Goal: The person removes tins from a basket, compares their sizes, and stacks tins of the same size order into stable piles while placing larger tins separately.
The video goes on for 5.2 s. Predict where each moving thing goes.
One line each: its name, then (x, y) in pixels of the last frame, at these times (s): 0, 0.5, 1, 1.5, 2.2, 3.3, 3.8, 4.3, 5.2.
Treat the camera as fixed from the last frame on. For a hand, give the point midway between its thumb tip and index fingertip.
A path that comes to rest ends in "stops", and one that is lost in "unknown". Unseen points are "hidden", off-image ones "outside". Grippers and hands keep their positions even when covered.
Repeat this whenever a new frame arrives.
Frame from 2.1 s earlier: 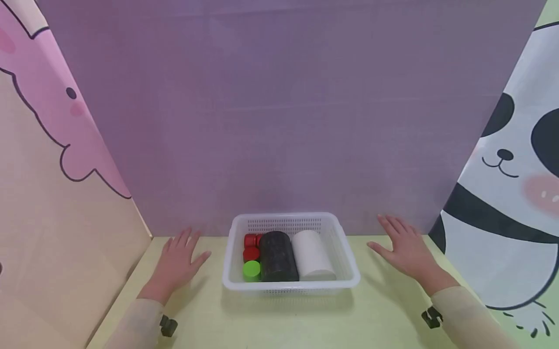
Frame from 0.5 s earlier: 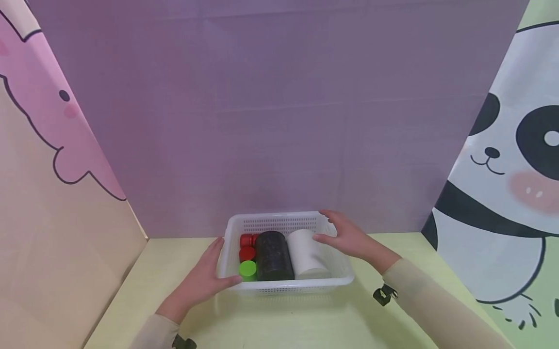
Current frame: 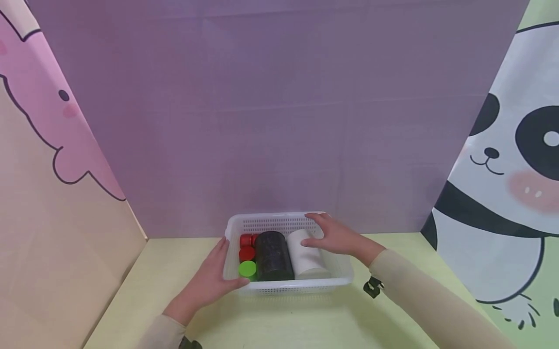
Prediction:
white tin: (307, 256) (307, 256) (307, 256) (307, 256) (307, 252) (310, 241) (324, 223) (335, 215) (357, 208)
right hand: (314, 226) (307, 230) (304, 236) (306, 240) (312, 238) (321, 231) (337, 214) (348, 207) (370, 202)

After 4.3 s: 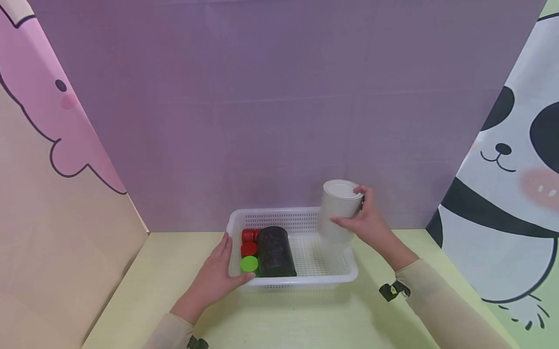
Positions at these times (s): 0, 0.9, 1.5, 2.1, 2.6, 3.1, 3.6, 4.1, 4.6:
white tin: (339, 211) (362, 205) (361, 212) (356, 220) stops
right hand: (353, 204) (375, 199) (373, 207) (368, 216) (366, 218) (366, 221) (366, 221) (371, 218) (374, 214)

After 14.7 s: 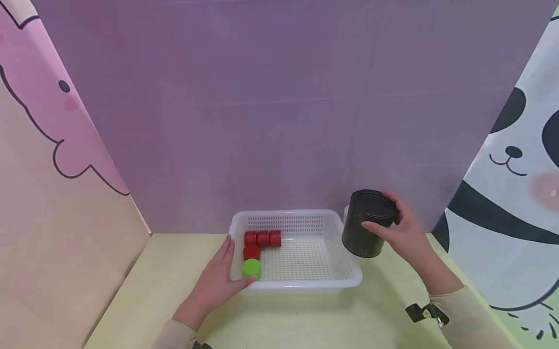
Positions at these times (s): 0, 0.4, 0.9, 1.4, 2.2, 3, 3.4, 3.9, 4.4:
black tin: (369, 224) (380, 223) (394, 222) (402, 221) (399, 221) (395, 229) stops
right hand: (381, 206) (391, 206) (403, 205) (411, 204) (410, 208) (406, 215) stops

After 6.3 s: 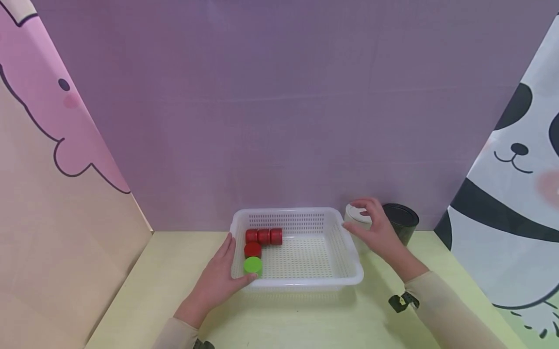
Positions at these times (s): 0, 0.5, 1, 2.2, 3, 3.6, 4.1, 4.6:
right hand: (355, 214) (330, 220) (312, 223) (289, 227) (286, 234) (287, 236) stops

